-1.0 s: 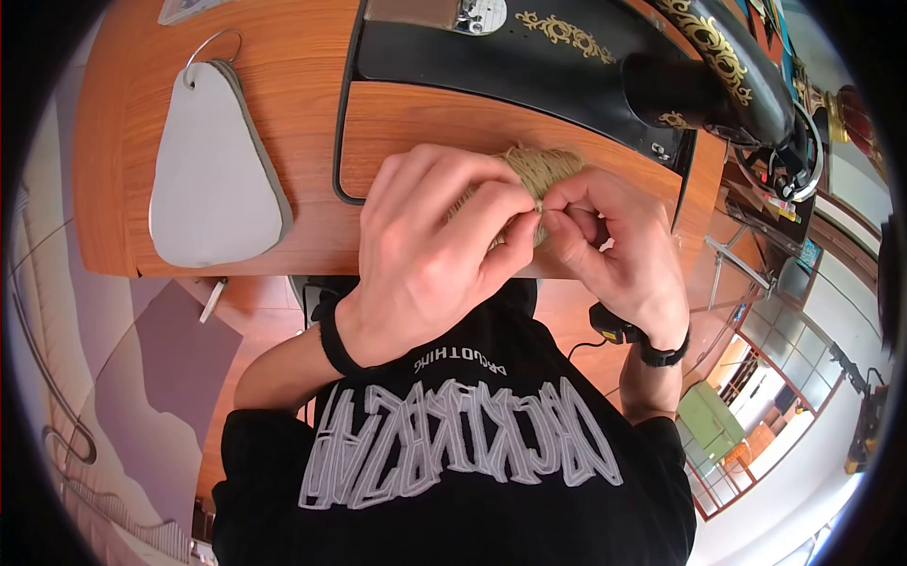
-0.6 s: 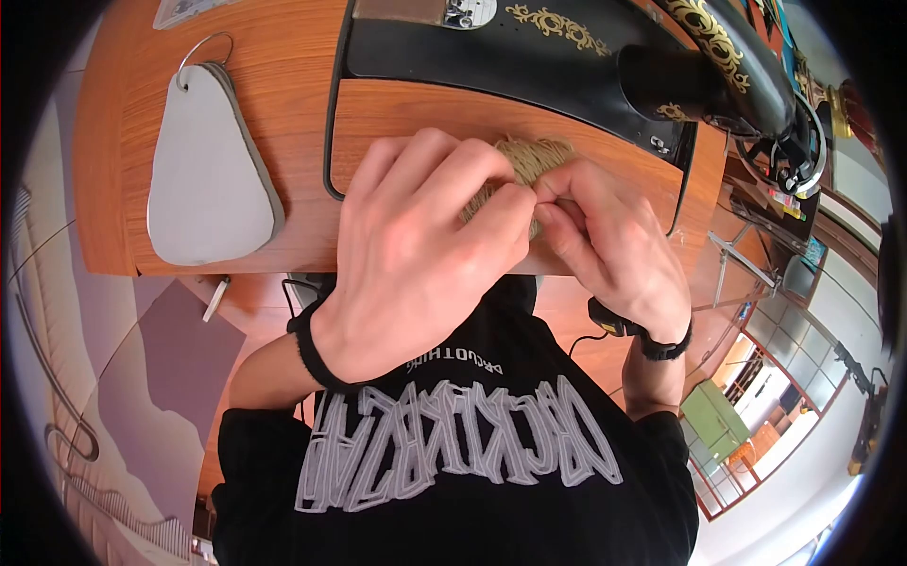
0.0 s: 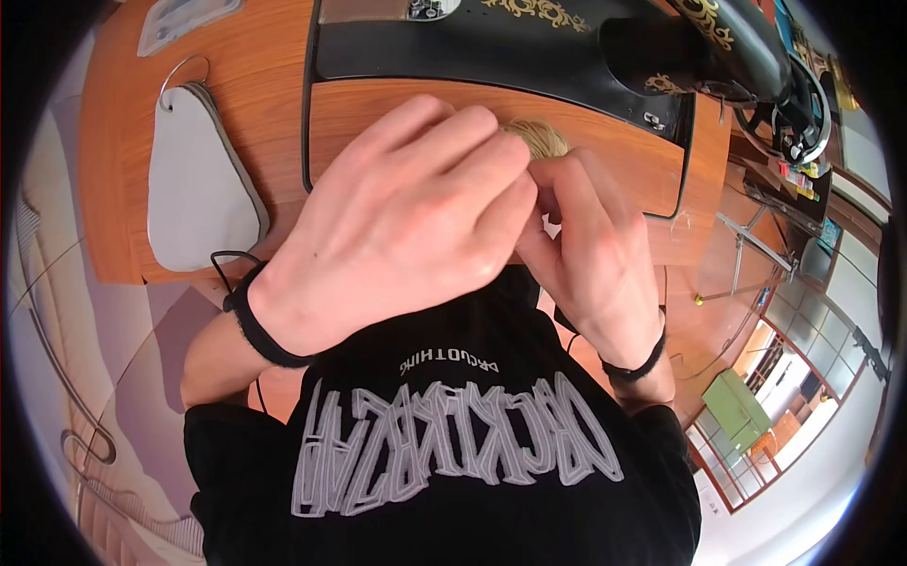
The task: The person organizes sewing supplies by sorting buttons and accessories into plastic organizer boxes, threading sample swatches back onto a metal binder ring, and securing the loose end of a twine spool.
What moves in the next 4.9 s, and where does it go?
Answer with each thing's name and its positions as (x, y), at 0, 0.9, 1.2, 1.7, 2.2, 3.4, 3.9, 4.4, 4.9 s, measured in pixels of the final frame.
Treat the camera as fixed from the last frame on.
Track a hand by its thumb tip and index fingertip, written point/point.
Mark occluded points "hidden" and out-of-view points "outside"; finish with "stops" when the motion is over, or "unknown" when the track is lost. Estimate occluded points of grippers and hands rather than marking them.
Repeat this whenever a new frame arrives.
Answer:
beige twine spool: (527, 141) (527, 141) (527, 141) (527, 141) (527, 141) (463, 170) (301, 38) (335, 11) (354, 1)
left hand: (467, 209)/(486, 180) (469, 185)/(488, 168) (475, 188)/(483, 171) (481, 193)/(492, 174) (470, 200)/(481, 172) (460, 189)/(450, 97) (348, 111)/outside (368, 72)/outside (352, 51)/outside
right hand: (523, 207)/(532, 188) (517, 200)/(525, 183) (517, 201)/(528, 185) (540, 211)/(531, 199) (512, 213)/(525, 199) (498, 216)/(487, 132) (503, 168)/(530, 49) (409, 99)/outside (426, 14)/outside

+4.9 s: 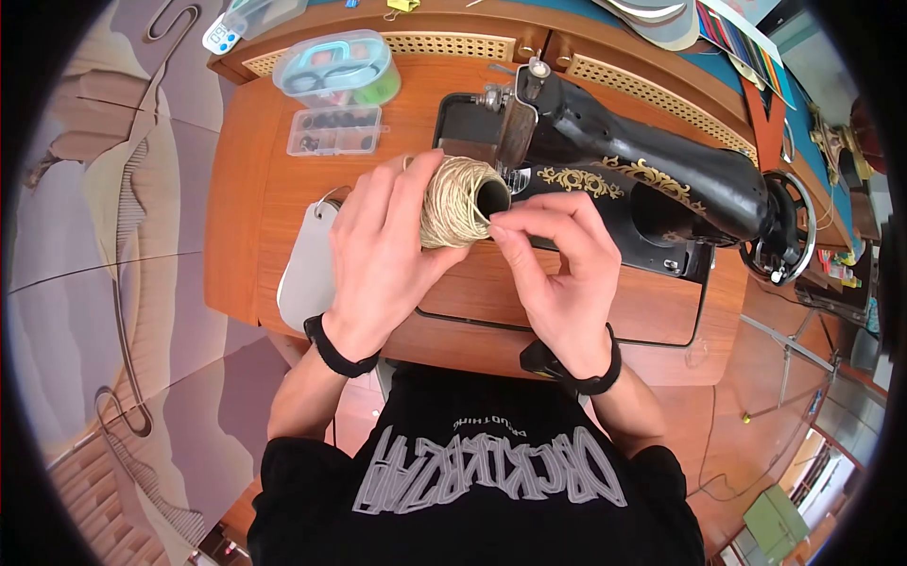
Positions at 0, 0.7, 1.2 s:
beige twine spool: (459, 202) (437, 173) (433, 50)
left hand: (456, 233)/(439, 154) (456, 209)/(413, 126) (465, 74)/(418, 35)
right hand: (497, 234)/(497, 216) (488, 255)/(463, 223) (530, 296)/(520, 274)

